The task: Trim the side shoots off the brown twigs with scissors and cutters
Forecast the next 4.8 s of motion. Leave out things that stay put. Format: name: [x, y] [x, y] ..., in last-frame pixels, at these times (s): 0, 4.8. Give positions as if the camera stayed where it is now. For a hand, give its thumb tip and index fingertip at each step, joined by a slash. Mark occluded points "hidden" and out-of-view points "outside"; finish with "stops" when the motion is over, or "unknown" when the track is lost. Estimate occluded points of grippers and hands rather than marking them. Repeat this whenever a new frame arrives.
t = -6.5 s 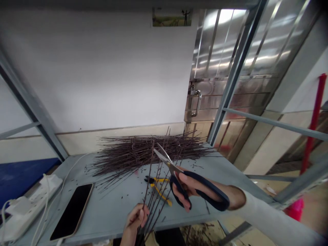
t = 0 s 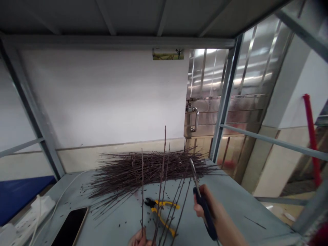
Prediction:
dark-handled scissors: [200, 196] [206, 184]
right hand: [190, 201]/[195, 201] [214, 189]/[211, 180]

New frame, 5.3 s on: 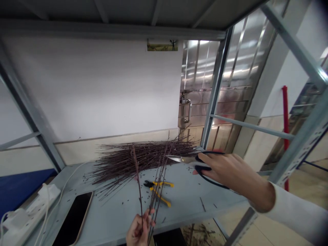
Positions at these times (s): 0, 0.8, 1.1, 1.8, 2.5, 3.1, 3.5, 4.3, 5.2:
dark-handled scissors: [196, 162] [197, 174] [195, 176] [192, 180] [181, 185] [177, 186] [171, 181] [177, 179] [167, 209]
branched brown twig: [153, 199] [154, 197] [154, 196] [150, 198] [149, 196] [151, 195] [151, 198] [150, 195] [147, 178]
right hand: [202, 165]/[201, 162] [192, 178]/[207, 181] [188, 184]/[204, 184] [187, 184]/[202, 188] [176, 188]/[191, 191] [177, 190]/[179, 183] [173, 183]/[176, 180] [179, 178]/[181, 182] [154, 215]/[157, 216]

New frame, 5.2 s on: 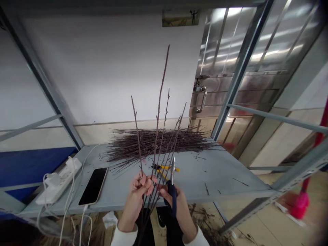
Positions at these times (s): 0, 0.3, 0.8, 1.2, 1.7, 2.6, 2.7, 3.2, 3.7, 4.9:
dark-handled scissors: [172, 186] [171, 185] [171, 180] [170, 181] [170, 179] [174, 188] [174, 187] [178, 176] [175, 166] [186, 162]
branched brown twig: [155, 159] [153, 159] [148, 162] [149, 166] [151, 166] stops
left hand: [153, 178]/[143, 185] [151, 177]/[142, 184] [145, 185]/[141, 172] [149, 193]/[148, 190] [148, 192]/[147, 190] [147, 195]/[146, 192] [146, 195]/[145, 192] [144, 193]/[145, 190] [143, 194]/[143, 190] [144, 196]/[144, 194]
right hand: [161, 189]/[163, 191] [156, 188]/[163, 191] [154, 182]/[162, 185] [155, 181]/[161, 184] [156, 179]/[162, 185] [167, 193]/[170, 192] [167, 195]/[172, 193] [175, 181]/[179, 175] [177, 167]/[180, 162] [184, 165]/[190, 166]

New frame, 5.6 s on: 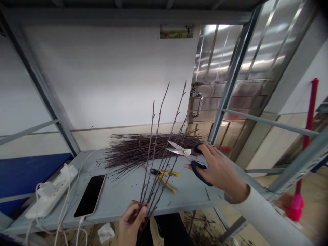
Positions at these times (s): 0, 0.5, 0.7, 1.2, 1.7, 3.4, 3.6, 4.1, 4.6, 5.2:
dark-handled scissors: [190, 154] [188, 152] [188, 152] [194, 152] [189, 179] [172, 183] [173, 189] [178, 186] [180, 187] [208, 178]
branched brown twig: [158, 171] [158, 170] [158, 170] [155, 171] [146, 173] [149, 173] [149, 171] [156, 171] [158, 172] [146, 167]
left hand: [147, 206]/[147, 209] [147, 207]/[147, 209] [147, 207]/[146, 208] [145, 206]/[145, 208] [142, 203]/[142, 202] [151, 191]/[148, 191] [151, 191]/[149, 192] [156, 191]/[153, 194] [158, 194]/[155, 196] [147, 193]/[147, 191]
right hand: [189, 160]/[194, 155] [188, 157]/[193, 150] [189, 156]/[193, 151] [193, 154]/[201, 157] [179, 181]/[187, 185] [164, 182]/[171, 187] [167, 191]/[173, 188] [179, 188]/[180, 183] [182, 186]/[183, 184] [206, 179]/[212, 186]

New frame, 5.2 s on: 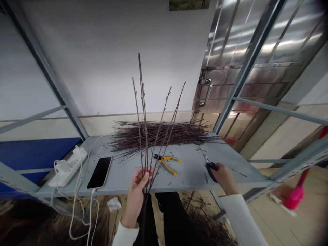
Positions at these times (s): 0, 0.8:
right hand: [207, 165]/[211, 171] [169, 169]/[165, 169]

